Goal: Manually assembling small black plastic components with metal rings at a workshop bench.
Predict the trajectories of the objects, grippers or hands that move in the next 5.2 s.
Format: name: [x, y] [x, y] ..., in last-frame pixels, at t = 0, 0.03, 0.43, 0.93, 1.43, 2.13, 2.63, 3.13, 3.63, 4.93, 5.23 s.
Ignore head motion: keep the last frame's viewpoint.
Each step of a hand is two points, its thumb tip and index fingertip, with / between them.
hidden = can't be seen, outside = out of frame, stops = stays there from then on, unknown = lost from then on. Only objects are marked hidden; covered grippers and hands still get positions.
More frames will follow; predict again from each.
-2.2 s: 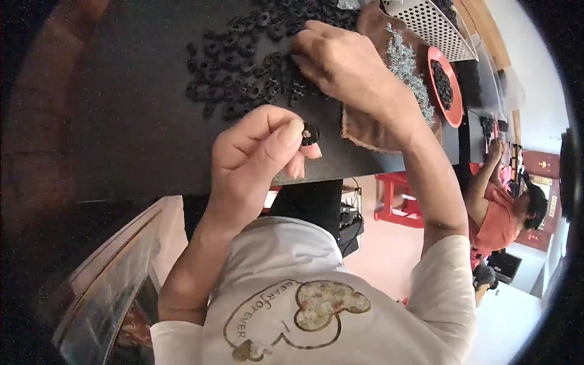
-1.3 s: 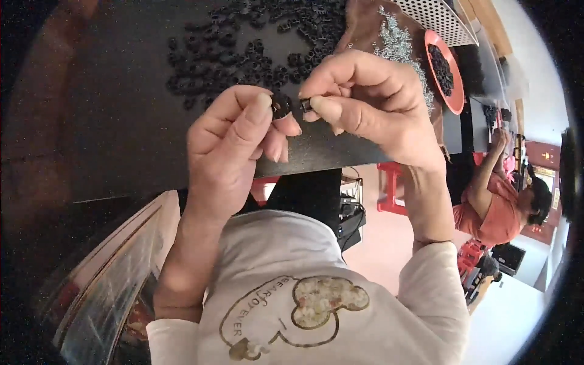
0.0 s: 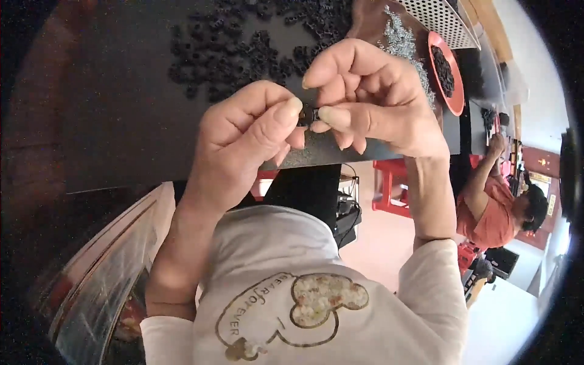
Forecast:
round black plastic housing: [303, 116] [304, 116] [304, 115] [306, 104] [317, 113] [322, 118] [326, 120] [318, 122] [316, 120] [309, 121] [311, 127]
small black plastic insert: [314, 115] [315, 115] [313, 113] [313, 101] [318, 98] hidden hidden hidden hidden hidden hidden
small black plastic insert: hidden hidden hidden hidden hidden hidden hidden hidden [290, 22] hidden [336, 110]
left hand: [287, 102]/[301, 107] [288, 104]/[302, 108] [290, 108]/[300, 114] [290, 100]/[298, 116] [303, 111]/[308, 129] [311, 119]/[313, 136] [319, 113]/[321, 136] [305, 121]/[309, 137] [307, 124]/[310, 138] [296, 121]/[305, 132] [299, 121]/[307, 132]
right hand: [328, 116]/[311, 80] [329, 116]/[311, 80] [324, 119]/[310, 81] [324, 104]/[312, 78] [307, 145]/[317, 90] [322, 141]/[310, 88] [335, 76]/[333, 63] [315, 51]/[309, 33] [310, 39]/[292, 22] [344, 102]/[334, 96] [352, 112]/[340, 111]

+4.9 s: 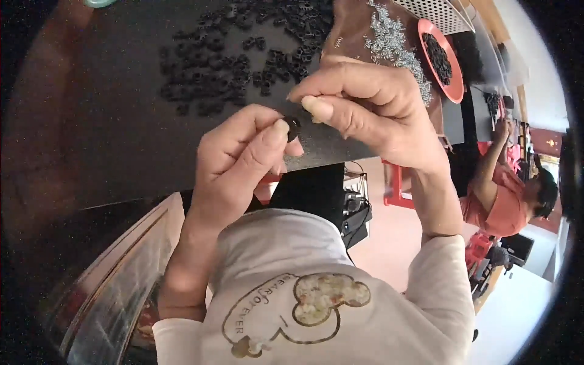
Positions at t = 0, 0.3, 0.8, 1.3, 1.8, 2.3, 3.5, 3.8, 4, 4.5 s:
round black plastic housing: [291, 128] [293, 133] [297, 138] [298, 139] [297, 144] [298, 139] [299, 122] [306, 124] [303, 125] [375, 94]
small black plastic insert: hidden [312, 116] [310, 132] [306, 134] [305, 140] [303, 136] [298, 108] [303, 110] [326, 102] [380, 88]
left hand: [277, 129]/[290, 138] [279, 130]/[291, 138] [280, 139]/[295, 140] [285, 137]/[293, 152] [284, 135]/[292, 153] [286, 134]/[294, 150] [281, 118]/[294, 136] [296, 126]/[307, 140] [291, 121]/[306, 137] [293, 125]/[304, 143]
right hand: [319, 107]/[311, 101] [328, 115]/[317, 116] [322, 131]/[300, 105] [317, 136]/[312, 126] [314, 136]/[292, 99] [308, 134]/[284, 91] [292, 150]/[293, 100] [301, 150]/[304, 103] [295, 144]/[304, 107] [349, 121]/[364, 84]

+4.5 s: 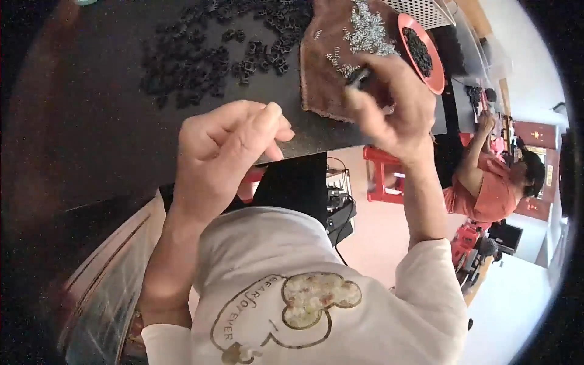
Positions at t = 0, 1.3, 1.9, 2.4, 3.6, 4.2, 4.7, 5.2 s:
round black plastic housing: hidden hidden [250, 25] [266, 87] [277, 117] [281, 122] [277, 120] [275, 119]
left hand: [274, 108]/[286, 130] [288, 127]/[277, 155] [291, 130]/[278, 143] [249, 90]/[276, 118] [275, 123]/[275, 130] [279, 126]/[272, 137] [264, 126]/[272, 134] [260, 117]/[272, 131]
right hand: [331, 106]/[346, 69] [235, 22]/[232, 8] [252, 35]/[246, 16] [289, 100]/[277, 69] [316, 87]/[312, 88] [325, 42]/[331, 28] [310, 86]/[315, 88] [293, 121]/[294, 112]

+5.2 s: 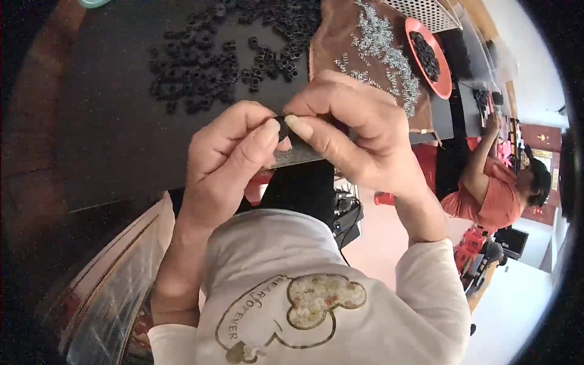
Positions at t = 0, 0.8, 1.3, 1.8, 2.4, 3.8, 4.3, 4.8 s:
round black plastic housing: [281, 128] [282, 121] [291, 130] [287, 122] [281, 124] [284, 132] [286, 137] [288, 140]
small black plastic insert: hidden hidden hidden hidden [284, 80] [283, 118] [285, 120] [294, 136]
left hand: [267, 125]/[278, 139] [262, 123]/[276, 126] [280, 130]/[279, 140] [275, 128]/[282, 130] [269, 124]/[276, 126] [266, 124]/[274, 140] [277, 130]/[278, 149] [282, 129]/[281, 150]
right hand: [299, 130]/[299, 121] [291, 126]/[284, 104] [253, 43]/[255, 31] [252, 38]/[249, 23] [289, 78]/[287, 74] [307, 130]/[281, 106] [308, 137]/[279, 109] [312, 139]/[279, 103]

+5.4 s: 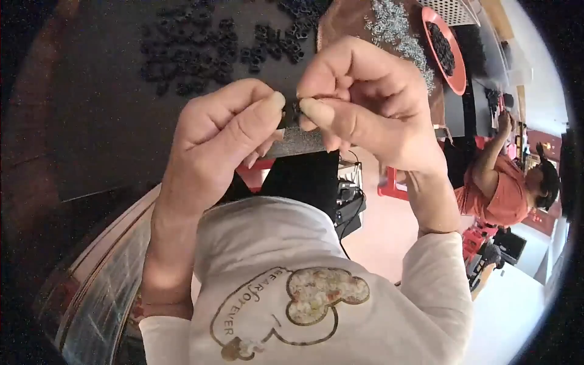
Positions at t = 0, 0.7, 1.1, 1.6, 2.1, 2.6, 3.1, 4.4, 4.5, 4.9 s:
round black plastic housing: [287, 113] [281, 118] [280, 118] [281, 121] [292, 128] [294, 125] [285, 97] [378, 79] [434, 48] hidden
small black plastic insert: [297, 109] [297, 103] [294, 119] [290, 114] [297, 122] [297, 115] [293, 95] [382, 75] [435, 46] hidden
left hand: [276, 100]/[283, 126] [263, 100]/[277, 122] [263, 98]/[277, 122] [268, 104]/[279, 126] [277, 112]/[278, 138] [284, 115]/[283, 134] [267, 85]/[281, 111] [286, 125]/[285, 159] [278, 119]/[284, 154] [277, 111]/[285, 148]
right hand: [314, 122]/[290, 80] [325, 124]/[310, 95] [313, 121]/[309, 109] [307, 111]/[300, 103] [313, 120]/[303, 108] [310, 124]/[299, 103] [304, 91]/[302, 100] [346, 116]/[369, 80] [411, 70]/[423, 54] [456, 57]/[454, 48]

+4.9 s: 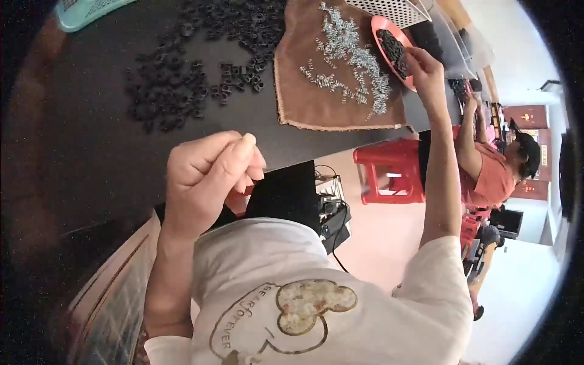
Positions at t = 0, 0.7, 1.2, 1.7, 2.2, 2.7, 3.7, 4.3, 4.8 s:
round black plastic housing: hidden hidden hidden hidden [215, 43] [242, 118] [241, 147] [233, 142] [242, 149]
left hand: [243, 138]/[255, 167] [261, 147]/[257, 171] [265, 152]/[257, 165] [265, 154]/[258, 169] [250, 141]/[255, 172] [222, 124]/[243, 113] [220, 131]/[239, 136] [209, 124]/[238, 135] [223, 137]/[242, 148]
right hand: [406, 57]/[405, 49] [238, 41]/[230, 29] [214, 47]/[204, 34] [220, 43]/[208, 37] [224, 49]/[219, 35] [252, 133]/[238, 109] [258, 160]/[245, 136] [254, 158]/[242, 142] [330, 84]/[330, 75]

